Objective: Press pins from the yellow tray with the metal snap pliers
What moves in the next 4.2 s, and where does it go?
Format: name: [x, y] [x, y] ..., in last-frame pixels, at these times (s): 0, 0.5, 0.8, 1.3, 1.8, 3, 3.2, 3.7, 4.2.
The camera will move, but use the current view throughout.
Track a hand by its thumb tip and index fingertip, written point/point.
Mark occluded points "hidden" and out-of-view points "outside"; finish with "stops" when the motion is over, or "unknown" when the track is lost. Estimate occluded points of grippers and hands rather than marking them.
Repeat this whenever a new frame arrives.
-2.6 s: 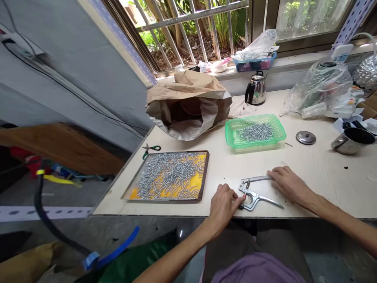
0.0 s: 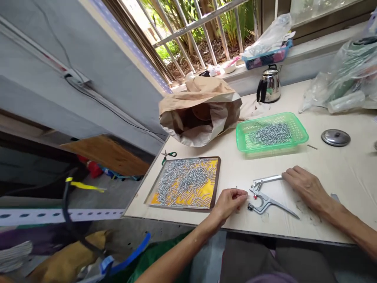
metal snap pliers: [263, 197] [265, 199] [263, 203] [262, 213] [261, 212] [260, 197] [262, 196] [266, 204] [269, 204]
left hand: [249, 197]/[247, 197] [255, 202]/[250, 204] [254, 211]/[250, 213] [258, 222]/[250, 224] [253, 218]/[249, 219] [281, 215]/[286, 216] [268, 207]/[270, 208] [255, 207]/[253, 208] [249, 191]/[248, 195]
right hand: [292, 174]/[289, 183] [291, 174]/[286, 178] [287, 175]/[284, 181] [275, 208]/[278, 191] [278, 216]/[276, 195] [283, 178]/[283, 181] [284, 175]/[281, 179] [288, 177]/[284, 184] [290, 177]/[286, 185]

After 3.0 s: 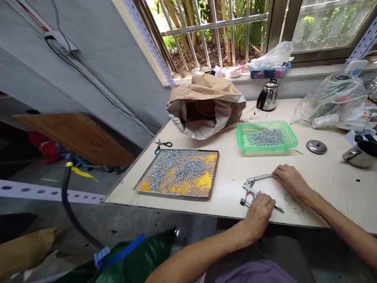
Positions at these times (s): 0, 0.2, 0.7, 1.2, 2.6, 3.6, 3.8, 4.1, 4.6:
metal snap pliers: [253, 191] [255, 190] [259, 197] [261, 197] [260, 196] [255, 203] stops
left hand: [271, 206]/[275, 207] [261, 199]/[262, 200] [249, 199]/[246, 201] [245, 184]/[244, 188] [213, 160]/[215, 163] [253, 211]/[244, 214] [253, 211]/[242, 215] [252, 211]/[243, 215] [250, 210]/[243, 215]
right hand: [275, 175]/[274, 179] [276, 174]/[272, 177] [279, 175]/[275, 181] [281, 175]/[277, 182] [280, 177]/[274, 178] [276, 179]/[270, 184] [274, 181]/[270, 185] [269, 214]/[268, 182] [271, 210]/[269, 185]

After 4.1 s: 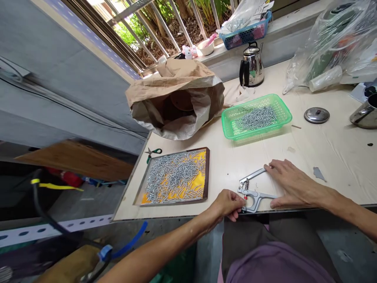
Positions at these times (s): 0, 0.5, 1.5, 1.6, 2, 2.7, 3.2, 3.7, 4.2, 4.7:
metal snap pliers: [253, 193] [253, 193] [263, 183] [259, 181] [250, 186] [258, 187] [256, 185] [255, 186] stops
left hand: [251, 202]/[242, 207] [249, 201]/[242, 208] [269, 185]/[265, 182] [268, 188]/[267, 183] [269, 193]/[274, 194] [238, 176]/[238, 178] [192, 152]/[195, 156] [197, 156]/[199, 157] [226, 171]/[227, 174] [248, 194]/[243, 200]
right hand: [269, 201]/[264, 168] [271, 195]/[266, 170] [269, 185]/[267, 177] [272, 185]/[265, 172] [268, 159]/[266, 162] [274, 159]/[272, 166] [278, 159]/[269, 163] [278, 159]/[269, 165] [276, 159]/[272, 165] [275, 160]/[273, 166]

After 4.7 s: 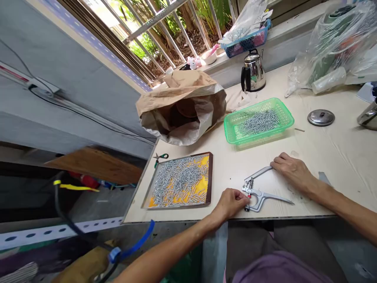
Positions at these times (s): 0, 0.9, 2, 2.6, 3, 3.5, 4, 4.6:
metal snap pliers: [257, 193] [264, 200] [249, 195] [253, 195] [254, 195] [254, 194] [252, 195] [252, 199]
left hand: [250, 199]/[245, 206] [268, 209]/[264, 190] [278, 212]/[279, 201] [234, 199]/[235, 201] [200, 143]/[201, 144] [201, 164]/[204, 169] [243, 201]/[242, 205] [250, 207]/[240, 212]
right hand: [278, 164]/[277, 170] [277, 205]/[272, 184] [267, 164]/[268, 168] [270, 162]/[268, 168] [272, 163]/[266, 169] [272, 162]/[266, 169] [269, 163]/[268, 168] [268, 167]/[268, 171]

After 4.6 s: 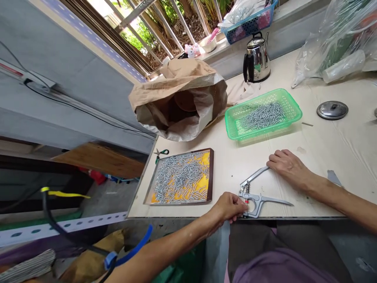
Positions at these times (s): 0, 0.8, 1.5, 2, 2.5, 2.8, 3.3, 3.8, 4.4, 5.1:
metal snap pliers: [254, 197] [260, 198] [252, 180] [250, 191] [242, 189] [242, 192] [247, 191] [250, 191] [251, 197] [253, 197]
left hand: [253, 206]/[242, 211] [264, 207]/[262, 191] [273, 191]/[275, 181] [283, 214]/[287, 209] [201, 157]/[204, 160] [205, 153]/[207, 156] [210, 156]/[214, 157] [243, 196]/[242, 200] [249, 206]/[242, 211] [254, 203]/[250, 191]
right hand: [272, 164]/[272, 169] [279, 202]/[275, 186] [279, 190]/[273, 171] [247, 180]/[246, 184] [230, 183]/[228, 189] [236, 120]/[234, 115] [261, 192]/[260, 192] [272, 192]/[268, 201] [274, 202]/[260, 165] [276, 196]/[259, 175]

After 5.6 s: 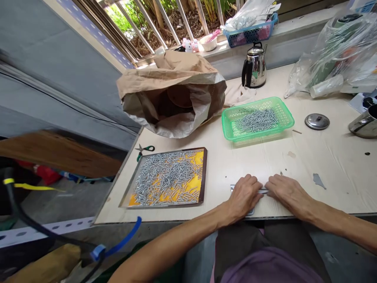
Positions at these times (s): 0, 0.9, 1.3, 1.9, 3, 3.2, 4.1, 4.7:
metal snap pliers: [258, 192] [240, 194] [238, 186] [243, 192] [248, 192] [248, 192] [247, 197] [247, 197]
left hand: [261, 195]/[260, 190] [284, 218]/[280, 202] [200, 175]/[205, 176] [194, 160]/[198, 161] [240, 197]/[233, 204] [240, 198]/[233, 205] [239, 210]/[237, 215] [241, 208]/[235, 214]
right hand: [269, 188]/[268, 193] [242, 180]/[239, 180] [221, 186]/[225, 191] [256, 193]/[255, 193] [270, 194]/[265, 202] [270, 195]/[265, 202] [262, 201]/[252, 175] [262, 199]/[255, 171]

